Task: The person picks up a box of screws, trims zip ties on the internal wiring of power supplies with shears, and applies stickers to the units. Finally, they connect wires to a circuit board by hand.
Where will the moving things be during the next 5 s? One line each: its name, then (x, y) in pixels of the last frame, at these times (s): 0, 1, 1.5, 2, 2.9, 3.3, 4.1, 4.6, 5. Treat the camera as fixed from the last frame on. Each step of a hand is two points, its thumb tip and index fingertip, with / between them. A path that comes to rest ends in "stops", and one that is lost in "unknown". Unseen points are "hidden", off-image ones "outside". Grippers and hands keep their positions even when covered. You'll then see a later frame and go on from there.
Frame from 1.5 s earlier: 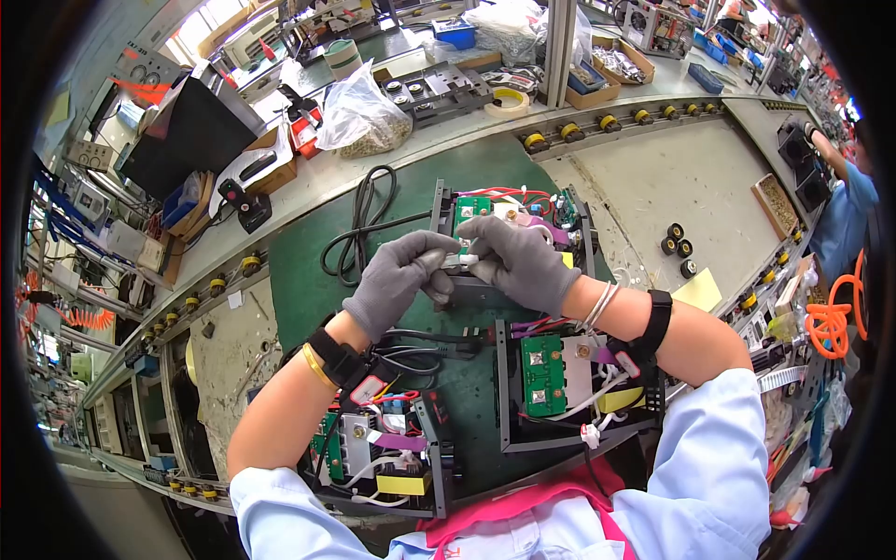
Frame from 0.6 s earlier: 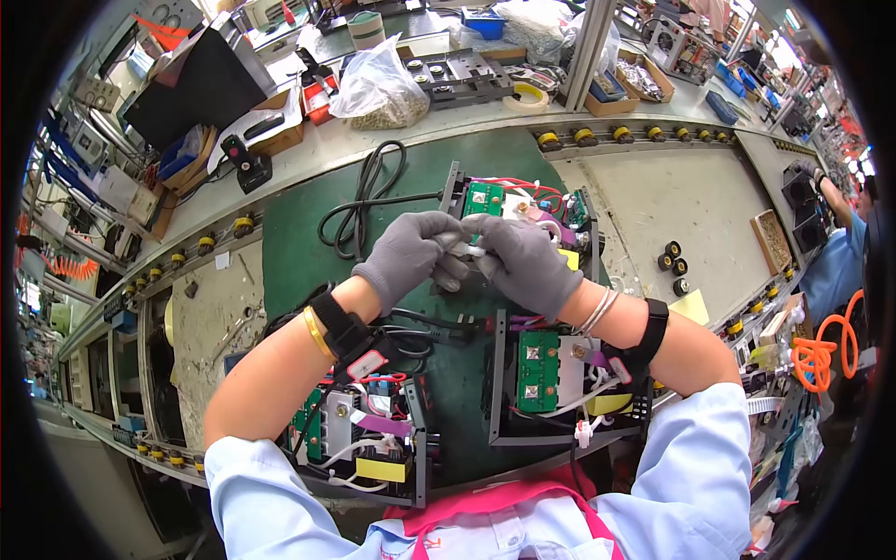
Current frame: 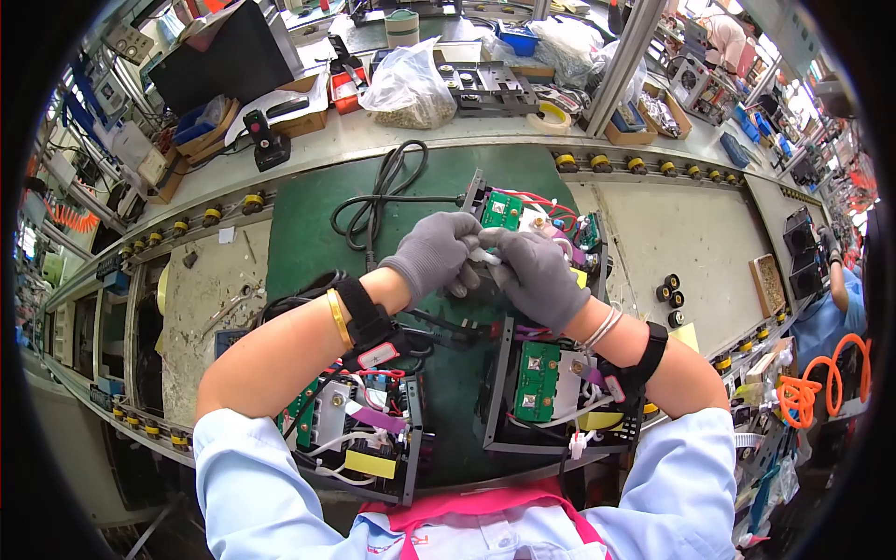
left hand: (475, 240)/(482, 247) (480, 223)/(483, 238) (480, 234)/(484, 244) (481, 232)/(485, 239) (490, 243)/(494, 244) (483, 258)/(491, 245) (478, 290)/(499, 261) (526, 473)/(554, 445) (530, 468)/(542, 435)
right hand: (498, 264)/(487, 236) (495, 256)/(496, 225) (494, 259)/(495, 218) (494, 261)/(487, 224) (488, 265)/(490, 231) (563, 235)/(557, 215) unknown

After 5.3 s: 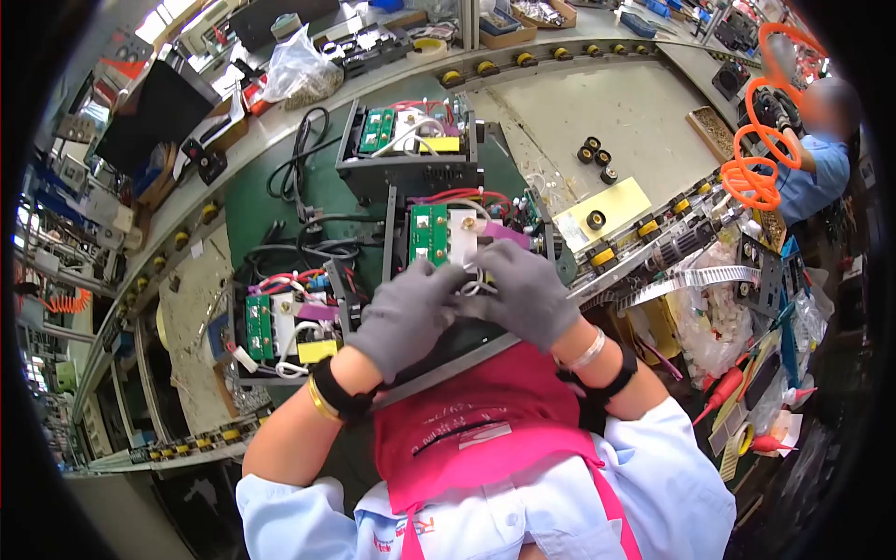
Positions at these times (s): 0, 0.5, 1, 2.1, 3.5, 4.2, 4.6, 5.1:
left hand: (448, 312)/(456, 275) (447, 312)/(455, 286) (465, 313)/(470, 250) (476, 291)/(471, 265) (307, 382)/(294, 371) (303, 390)/(278, 352) (301, 388)/(286, 360) (275, 390)/(259, 372)
right hand: (463, 302)/(475, 266) (473, 305)/(480, 295) (489, 308)/(495, 238) (494, 281)/(470, 234) (308, 380)/(304, 370) (319, 363)/(295, 331) (318, 360)/(294, 329) (308, 378)/(283, 360)

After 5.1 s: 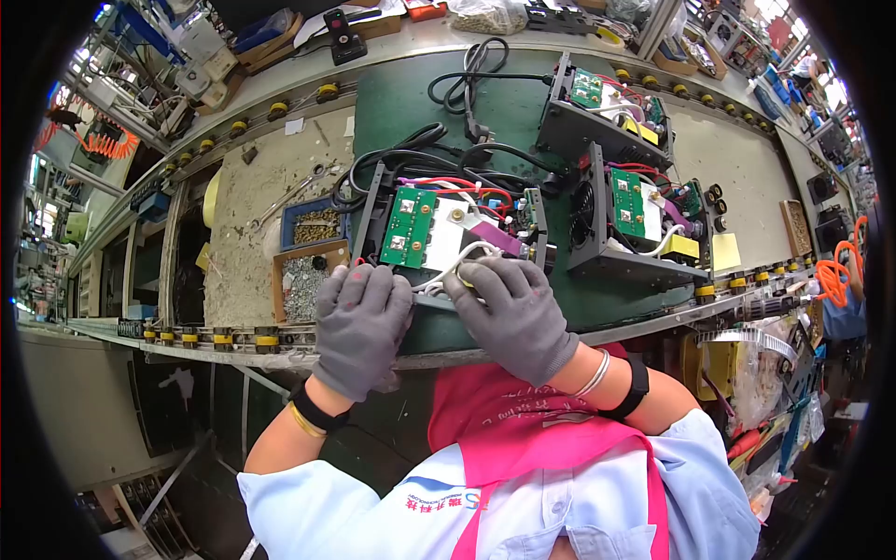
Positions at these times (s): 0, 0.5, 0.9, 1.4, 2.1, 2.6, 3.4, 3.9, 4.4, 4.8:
open power supply unit with green circuit board: (606, 115) (606, 115) (606, 115) (606, 115) (606, 115) (606, 115) (604, 116) (601, 112) (589, 88) (576, 86)
left hand: (405, 309)/(401, 281) (410, 307)/(408, 275) (415, 289)/(415, 234) (605, 132)/(620, 108) (611, 142)/(627, 96) (611, 144)/(609, 128) (581, 72)/(552, 46) (567, 66)/(549, 65) (551, 91)/(565, 49) (545, 77)/(569, 51)
right hand: (473, 307)/(454, 276) (465, 312)/(455, 293) (626, 219)/(597, 192) (638, 152)/(636, 125) (640, 155)/(643, 107) (644, 156)/(635, 126) (642, 102)/(652, 123) (633, 103)/(635, 105) (616, 101)/(642, 66) (607, 80)/(624, 58)

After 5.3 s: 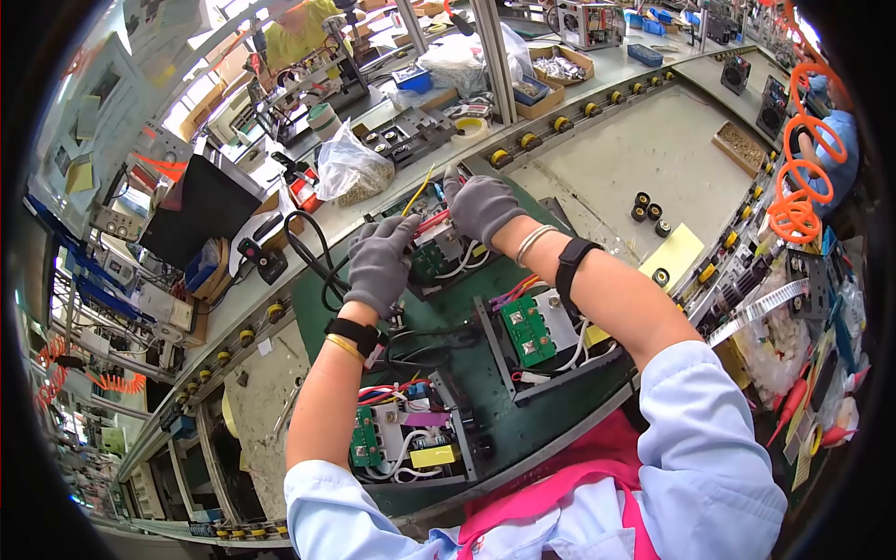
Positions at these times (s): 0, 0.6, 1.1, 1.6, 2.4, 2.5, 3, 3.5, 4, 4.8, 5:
open power supply unit with green circuit board: (549, 329) (549, 329) (561, 328) (567, 294) (565, 293) (567, 293) (556, 297) (555, 298) (582, 308) (558, 310) (552, 299)
left hand: (402, 257)/(417, 218) (466, 333)/(458, 289) (505, 309)/(485, 312) (509, 331)/(484, 264) (527, 332)/(531, 279) (533, 330)/(535, 275) (528, 333)/(547, 286) (528, 329)/(532, 286) (515, 350)/(521, 283) (337, 411)/(334, 393) (341, 414)/(336, 398)
right hand: (461, 201)/(458, 166) (545, 240)/(546, 199) (598, 285)/(603, 275) (615, 270)/(620, 234) (580, 285)/(594, 229) (580, 283)/(595, 229) (586, 266)/(578, 230) (582, 267)/(573, 231) (620, 277)/(626, 237) (591, 313)/(594, 291) (583, 291)/(592, 275)

